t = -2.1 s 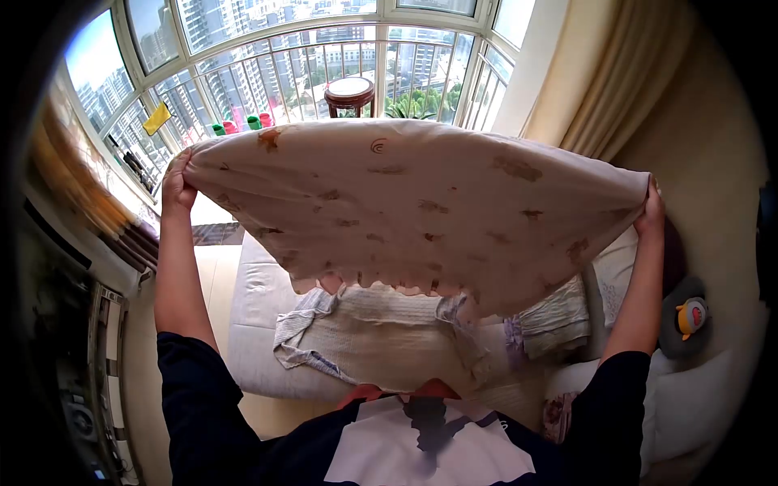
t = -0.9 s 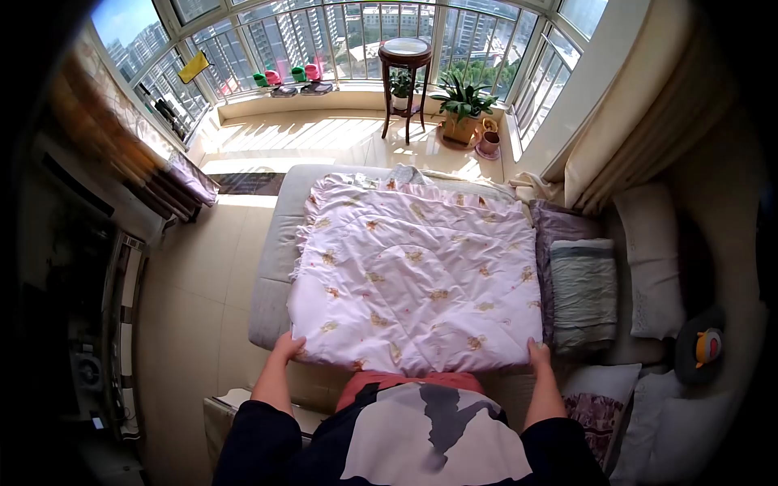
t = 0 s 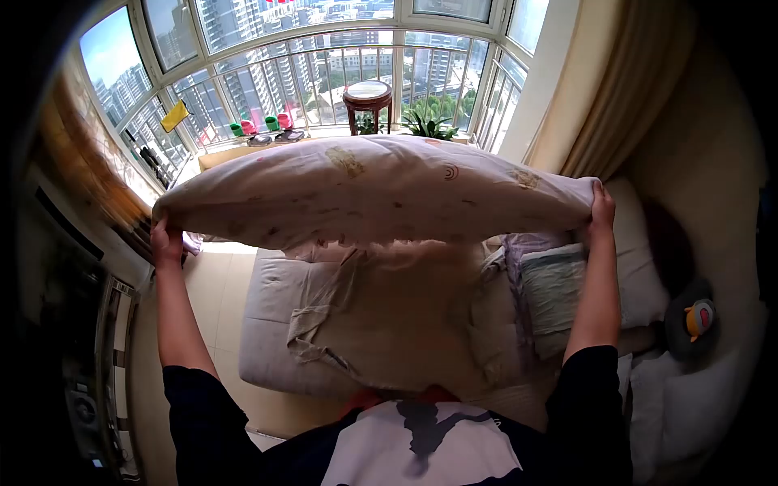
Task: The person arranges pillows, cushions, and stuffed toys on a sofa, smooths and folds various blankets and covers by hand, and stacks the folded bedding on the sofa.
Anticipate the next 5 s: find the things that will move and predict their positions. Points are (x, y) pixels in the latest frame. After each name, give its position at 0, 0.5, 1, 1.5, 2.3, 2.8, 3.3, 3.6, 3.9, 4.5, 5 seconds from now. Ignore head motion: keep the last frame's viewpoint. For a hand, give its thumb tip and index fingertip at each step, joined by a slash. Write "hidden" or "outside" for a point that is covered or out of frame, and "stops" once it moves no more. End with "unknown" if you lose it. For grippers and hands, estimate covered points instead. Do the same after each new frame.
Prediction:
pink ruffled quilt with bear print: (383, 194) (376, 308) (384, 318) (376, 267) (385, 270) (393, 278) (394, 276) (390, 279) (391, 276) (376, 279) (325, 288)
left hand: (164, 212)/(164, 201) (229, 379)/(222, 370) (247, 387)/(245, 384) (255, 256)/(243, 261) (371, 301)/(360, 286) (309, 313)/(300, 300) (369, 260)/(366, 248) (314, 277)/(304, 269) (326, 287)/(316, 277) (405, 326)/(397, 314) (294, 343)/(302, 343)
right hand: (600, 183)/(592, 183) (572, 315)/(566, 317) (551, 326)/(550, 331) (522, 246)/(522, 238) (382, 299)/(378, 287) (473, 273)/(475, 260) (394, 252)/(393, 242) (477, 257)/(483, 248) (501, 277)/(515, 276) (446, 267)/(451, 264) (304, 334)/(295, 319)

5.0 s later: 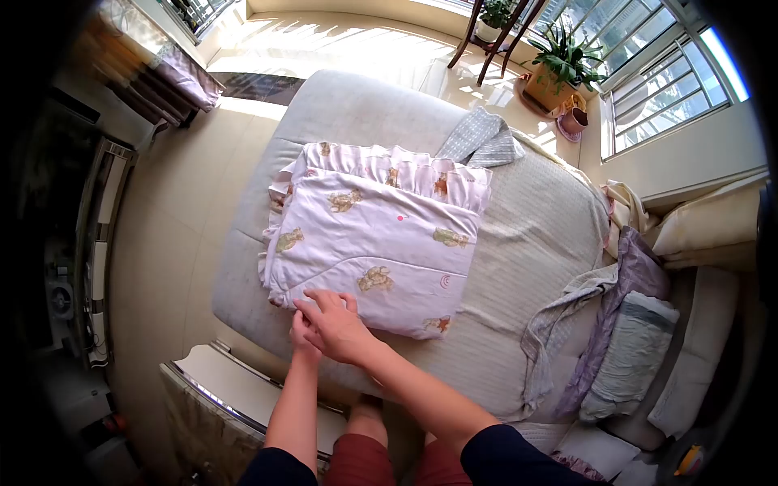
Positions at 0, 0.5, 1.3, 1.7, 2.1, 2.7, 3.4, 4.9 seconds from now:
pink ruffled quilt with bear print: (377, 237) (377, 241) (449, 321) (655, 360) (652, 350) stops
white textured sofa cover: (517, 267) (517, 267) (517, 267) (517, 267) (517, 267) (517, 267) (517, 267) (494, 294)
left hand: (296, 306)/(309, 300) (289, 276)/(282, 274) (306, 282)/(330, 270) (652, 285)/(653, 291) (673, 322)/(657, 298) (657, 343)/(649, 315) (469, 372)/(446, 356) (382, 428)/(395, 411)
right hand: (316, 330)/(304, 301) (450, 280)/(467, 272) (516, 387)/(511, 372) (667, 435)/(669, 417) (638, 413)/(637, 408) (653, 384)/(669, 378) (620, 391)/(627, 381) (417, 392)/(405, 383)

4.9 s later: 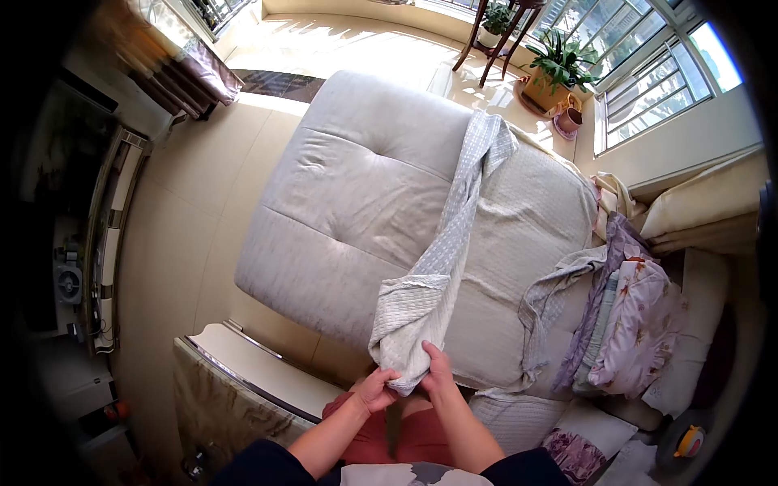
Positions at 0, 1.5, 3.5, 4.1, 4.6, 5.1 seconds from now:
white textured sofa cover: (492, 261) (258, 249) (120, 168) (111, 172) (122, 129) outside
left hand: (396, 372)/(407, 359) (89, 275)/(99, 265) (73, 209)/(75, 207) (60, 194)/(66, 193) (60, 149)/(69, 145) (92, 53)/(101, 46)
right hand: (427, 340)/(416, 335) (380, 284)/(379, 279) (120, 123)/(127, 122) (111, 122)/(119, 128) (147, 51)/(154, 55) unknown

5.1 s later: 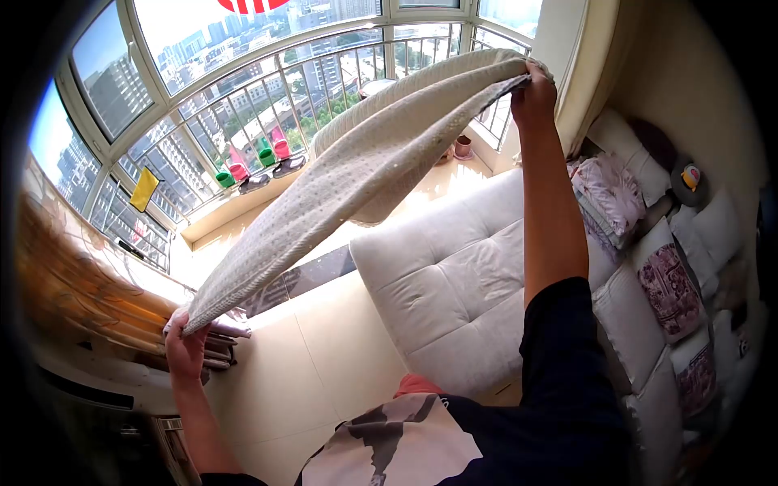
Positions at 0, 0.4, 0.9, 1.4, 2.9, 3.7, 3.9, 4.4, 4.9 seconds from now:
white textured sofa cover: (371, 164) (493, 248) (490, 257) (490, 257) (468, 288) (464, 291) (470, 287) (466, 294) (463, 296)
left hand: (183, 320)/(194, 307) (448, 365)/(436, 371) (386, 292)/(384, 298) (371, 242)/(364, 248) (349, 230)/(347, 234) (343, 244)/(340, 246) (352, 239)/(348, 232) (425, 277)/(434, 268) (404, 285)/(413, 276)
right hand: (526, 66)/(519, 62) (622, 224)/(617, 224) (497, 381)/(497, 380) (449, 378)/(448, 381) (447, 415)/(448, 421) (433, 406)/(437, 412) (437, 405)/(450, 411) (449, 325)/(462, 321) (426, 329)/(440, 322)

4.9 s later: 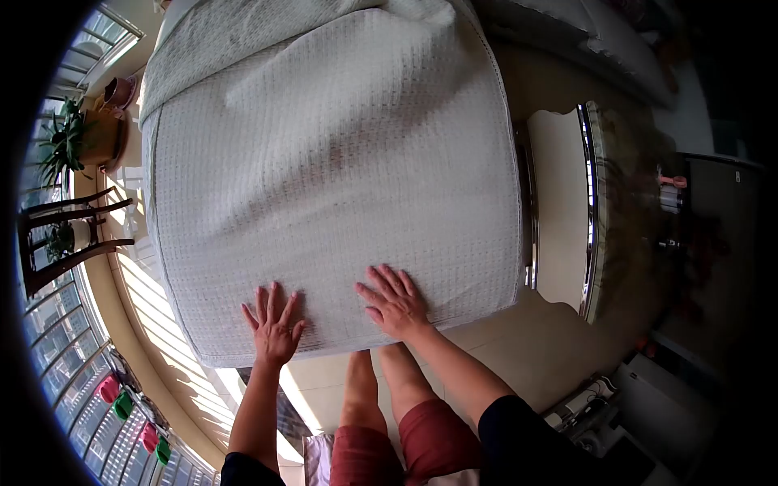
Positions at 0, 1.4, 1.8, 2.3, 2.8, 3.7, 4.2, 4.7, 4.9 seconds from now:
white textured sofa cover: (331, 176) (301, 117) (301, 117) (301, 117) (301, 117) (319, 103) (330, 106) (333, 104) (341, 95)
left hand: (292, 319)/(273, 292) (550, 350)/(525, 334) (574, 307)/(556, 285) (540, 202)/(493, 201) (492, 177)/(452, 198) (475, 85)/(453, 115) (483, 79)/(456, 110) (487, 78)/(459, 103) (493, 73)/(463, 93)
right hand: (388, 301)/(383, 273) (630, 322)/(629, 316) (645, 292)/(642, 285) (656, 121)/(648, 115) outside outside outside outside outside

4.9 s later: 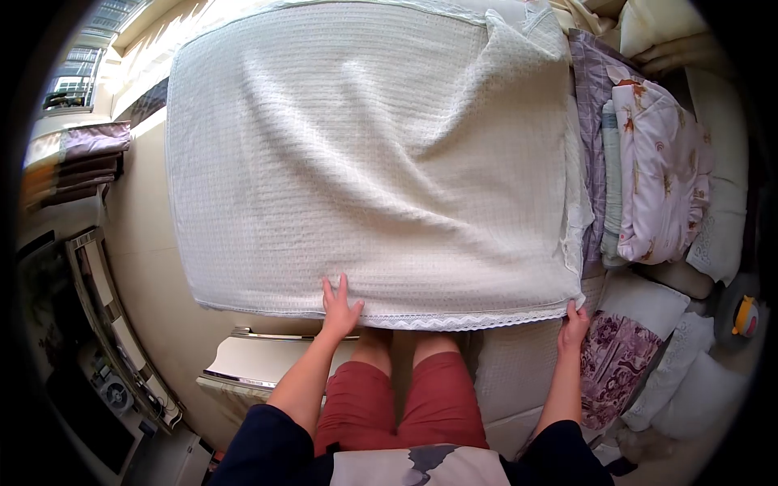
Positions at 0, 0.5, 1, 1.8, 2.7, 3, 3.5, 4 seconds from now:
white textured sofa cover: (374, 168) (378, 145) (381, 144) (357, 109) (372, 101) (388, 102) (430, 110) (442, 130)
left hand: (361, 305)/(340, 274) (362, 289)/(337, 260) (354, 247)/(322, 221) (335, 184)/(303, 171) (295, 37)/(274, 34) (375, 79)/(360, 62) (374, 82)/(363, 60) (416, 152)/(403, 125)
right hand: (565, 299)/(563, 297) (559, 256)/(561, 260) (476, 20)/(475, 13) outside outside (444, 9)/outside (545, 113)/(549, 93) (569, 208)/(578, 205)

